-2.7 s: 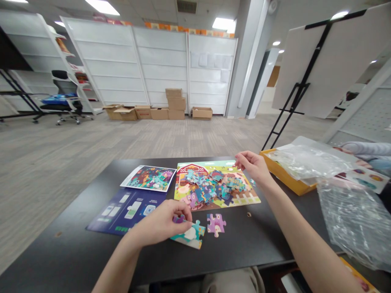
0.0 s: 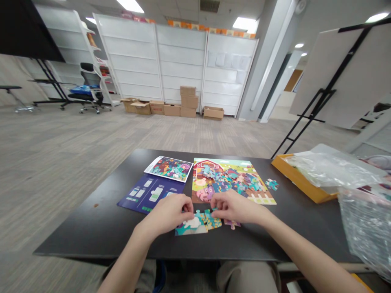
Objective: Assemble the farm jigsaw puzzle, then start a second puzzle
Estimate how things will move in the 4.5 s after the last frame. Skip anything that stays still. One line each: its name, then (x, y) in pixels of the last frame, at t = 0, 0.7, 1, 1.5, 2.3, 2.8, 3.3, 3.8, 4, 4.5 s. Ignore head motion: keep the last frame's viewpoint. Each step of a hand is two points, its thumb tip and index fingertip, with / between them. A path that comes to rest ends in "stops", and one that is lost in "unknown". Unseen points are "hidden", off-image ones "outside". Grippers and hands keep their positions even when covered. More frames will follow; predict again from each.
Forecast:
dark purple instruction leaflet: (151, 194) (151, 194) (151, 194) (151, 194) (151, 194) (151, 194) (151, 194) (140, 191) stops
left hand: (193, 215)/(191, 217) (194, 214)/(192, 216) (193, 213)/(193, 214) (207, 201)/(208, 203) (226, 199)/(225, 187) (226, 197)/(228, 186) (201, 194)/(204, 186) (188, 193)/(189, 185) (189, 194)/(187, 187) (227, 200)/(228, 192)
right hand: (212, 216)/(215, 213) (208, 231)/(207, 220) (209, 228)/(206, 219) (247, 168)/(247, 168) (249, 189)/(242, 184) (253, 185)/(246, 183) (265, 187)/(262, 186) (251, 177)/(253, 179) (232, 192)/(229, 188) (235, 195)/(231, 192)

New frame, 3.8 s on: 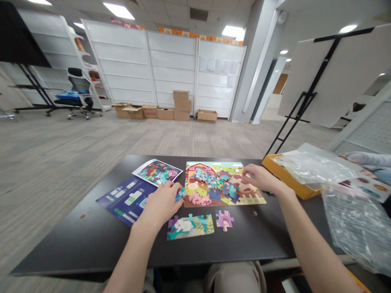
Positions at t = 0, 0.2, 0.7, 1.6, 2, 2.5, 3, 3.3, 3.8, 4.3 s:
navy corner puzzle piece: (214, 194) (214, 194) (216, 196) (218, 199) (212, 201) (208, 203) stops
left hand: (180, 198)/(181, 190) (181, 198)/(179, 192) (219, 202)/(220, 194) (219, 203)/(218, 194) (212, 204)/(214, 189) (208, 206)/(213, 192) (208, 204)/(213, 195) (208, 204)/(210, 199) (207, 205)/(209, 202) (208, 205)/(208, 203)
right hand: (242, 178)/(243, 180) (223, 194)/(221, 190) (226, 197)/(223, 194) (237, 195)/(233, 196) (250, 196)/(250, 194) (265, 199)/(262, 192) (228, 180)/(227, 174) (217, 184)/(213, 179) (240, 179)/(238, 179) (255, 174)/(253, 172)

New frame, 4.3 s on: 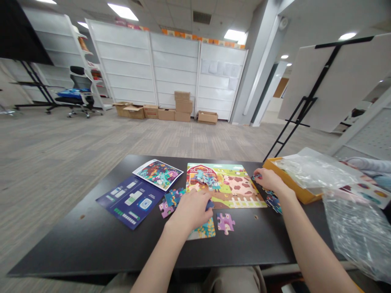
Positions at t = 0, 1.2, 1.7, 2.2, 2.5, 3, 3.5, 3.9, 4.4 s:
navy corner puzzle piece: (210, 204) (210, 204) (209, 204) (212, 187) (209, 181) (208, 182) (194, 167) stops
left hand: (209, 207)/(209, 205) (209, 206)/(209, 204) (209, 205)/(211, 201) (216, 192)/(218, 186) (206, 176)/(206, 183) (198, 185)/(197, 184) (200, 198)/(197, 204) (196, 197)/(194, 205) (196, 196)/(196, 196)
right hand: (256, 177)/(254, 174) (231, 177)/(228, 176) (253, 178)/(250, 177) (230, 179)/(227, 170) (209, 186)/(205, 177) (210, 187)/(206, 175) (194, 170)/(192, 165) (193, 169)/(192, 166) (194, 167)/(193, 163)

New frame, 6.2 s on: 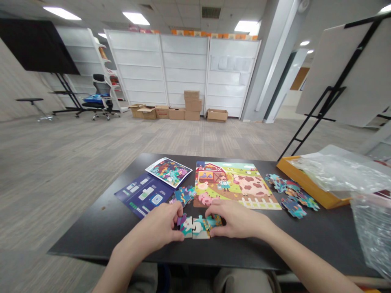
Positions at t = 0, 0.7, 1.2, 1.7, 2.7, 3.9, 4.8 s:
teal and purple rabbit puzzle piece: (186, 227) (188, 227) (194, 214) (231, 199) (247, 199) hidden hidden
teal puzzle piece with white rabbit: (200, 228) (202, 227) (208, 209) (256, 196) (258, 199) (256, 201) (259, 201)
corner puzzle piece with yellow leaves: (214, 223) (214, 222) (220, 205) (267, 193) (273, 204) stops
left hand: (180, 235)/(181, 220) (189, 238)/(193, 222) (196, 211)/(200, 212) (232, 197)/(237, 195) (251, 209)/(252, 202) (253, 207)/(249, 203) (257, 208)/(252, 204)
right hand: (210, 238)/(207, 221) (206, 243)/(208, 219) (211, 214)/(214, 206) (261, 199)/(263, 193) (258, 200)/(255, 197) (261, 201)/(264, 198) (271, 194)/(274, 194)

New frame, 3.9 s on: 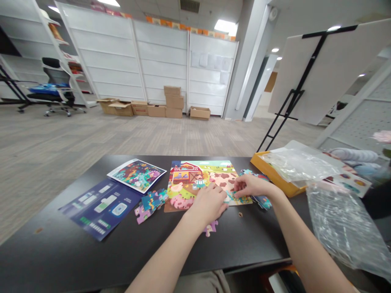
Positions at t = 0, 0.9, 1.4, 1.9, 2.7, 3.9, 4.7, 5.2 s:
blue puzzle piece with yellow streak: hidden hidden hidden hidden (158, 199) hidden (180, 242) (180, 242)
pink and purple puzzle piece: (142, 213) (142, 213) (142, 213) (142, 213) (142, 213) (142, 213) (144, 226) (141, 228)
left hand: (227, 205)/(223, 201) (231, 205)/(226, 202) (230, 205)/(226, 202) (232, 207)/(227, 202) (154, 210)/(160, 191) unknown
right hand: (234, 198)/(238, 194) (244, 189)/(247, 189) (252, 198)/(249, 193) (242, 194)/(248, 192) (239, 176)/(242, 179) (235, 177)/(238, 180) (234, 179)/(238, 182) (232, 181)/(238, 183)

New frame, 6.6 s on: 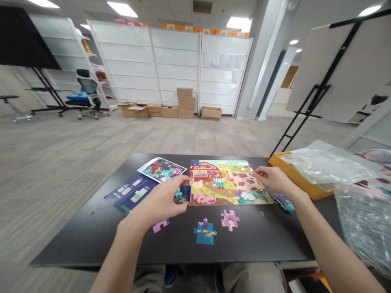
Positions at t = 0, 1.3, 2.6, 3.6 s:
dark foliage corner puzzle piece: (183, 195) (246, 163) stops
left hand: (184, 201)/(191, 185) (219, 188)/(222, 168) (182, 170)/(180, 162) (182, 197)/(185, 185)
right hand: (253, 175)/(255, 178) (248, 161)/(247, 161) (242, 164)/(243, 163) (242, 163)/(244, 162)

